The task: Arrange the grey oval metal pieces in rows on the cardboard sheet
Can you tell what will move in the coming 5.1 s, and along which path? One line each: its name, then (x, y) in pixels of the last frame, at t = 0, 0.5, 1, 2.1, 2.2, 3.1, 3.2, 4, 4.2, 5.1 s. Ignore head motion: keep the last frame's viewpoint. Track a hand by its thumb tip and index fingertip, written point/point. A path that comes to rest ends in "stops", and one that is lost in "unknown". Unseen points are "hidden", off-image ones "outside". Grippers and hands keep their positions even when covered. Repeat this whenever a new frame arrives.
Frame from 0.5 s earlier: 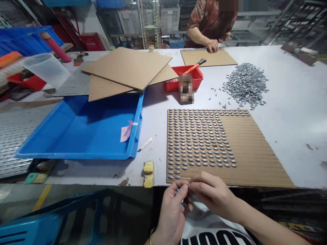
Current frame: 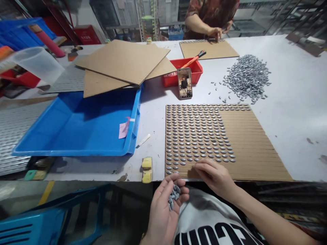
handful of grey oval metal pieces: (174, 195) (181, 198) (182, 199) (181, 193) (180, 191) (183, 190) (184, 191) (192, 193) (191, 195) (189, 195)
grey oval metal piece: (195, 168) (192, 166) (192, 167) (189, 164) stops
grey oval metal piece: hidden hidden hidden (189, 185) (189, 183) (200, 172) (204, 167) (198, 166) stops
left hand: (174, 182)/(176, 177) (183, 189)/(186, 183) (186, 190)/(187, 187) (188, 186)/(190, 182) (188, 185)/(189, 181) (185, 178)/(187, 172) (186, 180)/(186, 174) (201, 195)/(197, 184) (197, 188)/(196, 185) (198, 190)/(196, 186)
right hand: (201, 171)/(195, 170) (199, 169)/(193, 169) (199, 170)/(193, 170) (197, 167)/(190, 167) (197, 169)/(190, 167) (210, 178)/(203, 176) (211, 173)/(206, 172) (206, 169)/(200, 168) stops

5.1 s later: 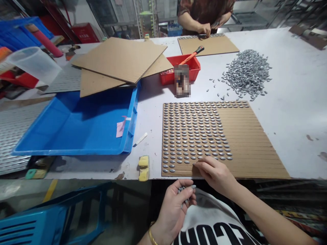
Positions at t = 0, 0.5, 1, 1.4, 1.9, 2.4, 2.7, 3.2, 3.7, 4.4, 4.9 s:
handful of grey oval metal pieces: (184, 193) (183, 193) (183, 193) (184, 193) (183, 191) (188, 188) (182, 194) (188, 190) (189, 189) (194, 196) (194, 194)
grey oval metal piece: (193, 186) (194, 187) (194, 186) (194, 186) (194, 185) (197, 179) (207, 165) (207, 162) (206, 161) (201, 162) (200, 161)
left hand: (192, 188)/(191, 184) (193, 190)/(192, 186) (193, 189)/(191, 185) (192, 188)/(191, 185) (192, 185)/(191, 182) (194, 180)/(194, 180) (185, 184)/(186, 177) (192, 186)/(192, 177) (195, 182)/(196, 178) (194, 183)/(198, 182) (193, 182)/(196, 180)
right hand: (202, 167)/(196, 168) (203, 167)/(197, 167) (203, 167)/(198, 168) (201, 166)/(194, 165) (202, 167)/(194, 166) (207, 185)/(198, 184) (216, 170)/(210, 169) (213, 166)/(208, 165) (213, 165)/(207, 165) (209, 166)/(200, 163) (209, 166)/(199, 163)

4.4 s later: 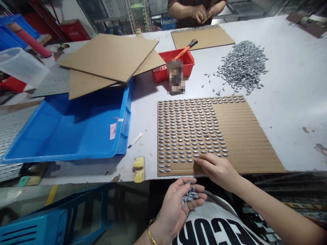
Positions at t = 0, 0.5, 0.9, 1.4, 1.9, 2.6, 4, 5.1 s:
handful of grey oval metal pieces: (189, 196) (189, 193) (185, 184) (187, 184) (190, 184) (199, 188) (199, 188) (194, 193)
grey oval metal piece: hidden hidden (196, 178) (197, 173) (212, 164) (205, 159) stops
grey oval metal piece: hidden hidden hidden hidden hidden hidden (206, 178) (216, 162)
left hand: (189, 182)/(194, 181) (188, 182)/(191, 180) (194, 179)/(192, 177) (197, 178)/(198, 178) (192, 181)/(192, 173) (202, 186)/(201, 178) (206, 180)/(207, 183) (196, 180)/(198, 176)
right hand: (204, 164)/(196, 162) (205, 164)/(195, 162) (207, 186)/(200, 184) (206, 183)/(197, 178) (219, 171)/(212, 166) (213, 163)/(206, 162) (214, 183)/(208, 182) (224, 165)/(218, 162)

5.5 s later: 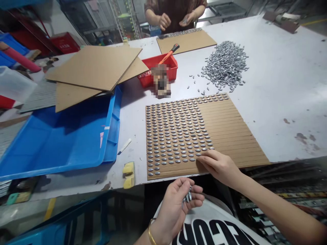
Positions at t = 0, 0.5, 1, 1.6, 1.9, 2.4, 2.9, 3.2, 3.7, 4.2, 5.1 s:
handful of grey oval metal pieces: (188, 195) (184, 190) (187, 188) (187, 191) (188, 190) (189, 189) (189, 190) (188, 184) (192, 191) (191, 190) (184, 190)
grey oval metal piece: hidden (193, 183) (196, 176) (211, 157) (207, 157) stops
grey oval metal piece: hidden hidden hidden hidden hidden (201, 185) (201, 186) (200, 177) (216, 160) (214, 157) (212, 157)
left hand: (188, 180)/(192, 184) (191, 183)/(191, 180) (191, 179)/(192, 177) (195, 180)/(196, 182) (195, 179)/(194, 181) (199, 183)/(199, 182) (201, 186)/(198, 182) (201, 181)/(198, 180) (195, 184)/(196, 179) (201, 184)/(202, 184) (198, 186)/(195, 183)
right hand: (205, 161)/(198, 160) (205, 163)/(198, 160) (207, 183)/(198, 183) (219, 162)/(212, 160) (216, 162)/(208, 160) (213, 160)/(205, 160) (213, 160)/(205, 158) (212, 187)/(200, 182) (226, 165)/(219, 163) (223, 161)/(216, 160) (218, 165)/(210, 160)

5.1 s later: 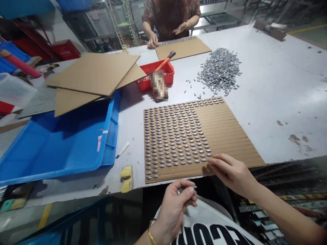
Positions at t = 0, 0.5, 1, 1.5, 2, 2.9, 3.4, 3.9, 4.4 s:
handful of grey oval metal pieces: (181, 193) (166, 193) (145, 205) (160, 210) (152, 206) (151, 209) (152, 199) (162, 199) (163, 204)
grey oval metal piece: (195, 187) (178, 187) (168, 179) (167, 181) (161, 174) stops
grey oval metal piece: hidden hidden hidden hidden hidden (154, 195) (160, 188) (168, 185) (168, 172)
left hand: (194, 189)/(193, 186) (178, 191)/(175, 188) (147, 199)/(147, 196) (161, 195)/(167, 198) (153, 198)/(155, 194) (150, 204)/(154, 192) (157, 194)/(161, 189) (163, 191)/(166, 189) (163, 193)/(168, 192)
right hand: (214, 167)/(206, 161) (184, 191)/(179, 195) (176, 185)/(170, 186) (173, 182)/(167, 184) (167, 177)/(161, 177) (161, 204)/(150, 199) (165, 192)/(159, 194) (176, 187)/(169, 187) (176, 176)/(168, 175)

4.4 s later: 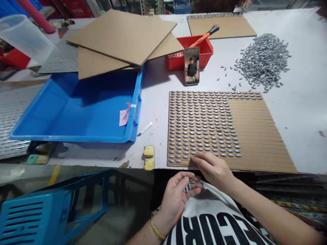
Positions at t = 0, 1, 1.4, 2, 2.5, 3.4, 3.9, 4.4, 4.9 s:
handful of grey oval metal pieces: (189, 186) (189, 182) (189, 177) (190, 179) (193, 180) (195, 178) (196, 177) (196, 179) (185, 189)
grey oval metal piece: hidden (197, 173) (203, 173) (199, 157) (200, 158) (203, 156) stops
grey oval metal piece: hidden hidden hidden hidden hidden (207, 175) (203, 175) (209, 177) (216, 163)
left hand: (190, 176)/(193, 176) (195, 174)/(198, 174) (202, 173)/(199, 174) (198, 175)/(197, 172) (194, 171)/(197, 169) (208, 177)/(205, 176) (212, 180)/(206, 176) (211, 179)/(206, 178) (186, 180)/(186, 177)
right hand: (201, 163)/(192, 160) (205, 176)/(199, 175) (210, 178)/(205, 179) (207, 162)/(199, 160) (208, 165)/(200, 162) (216, 180)/(207, 179) (216, 182)/(205, 180) (219, 183)/(212, 184) (224, 167)/(217, 166)

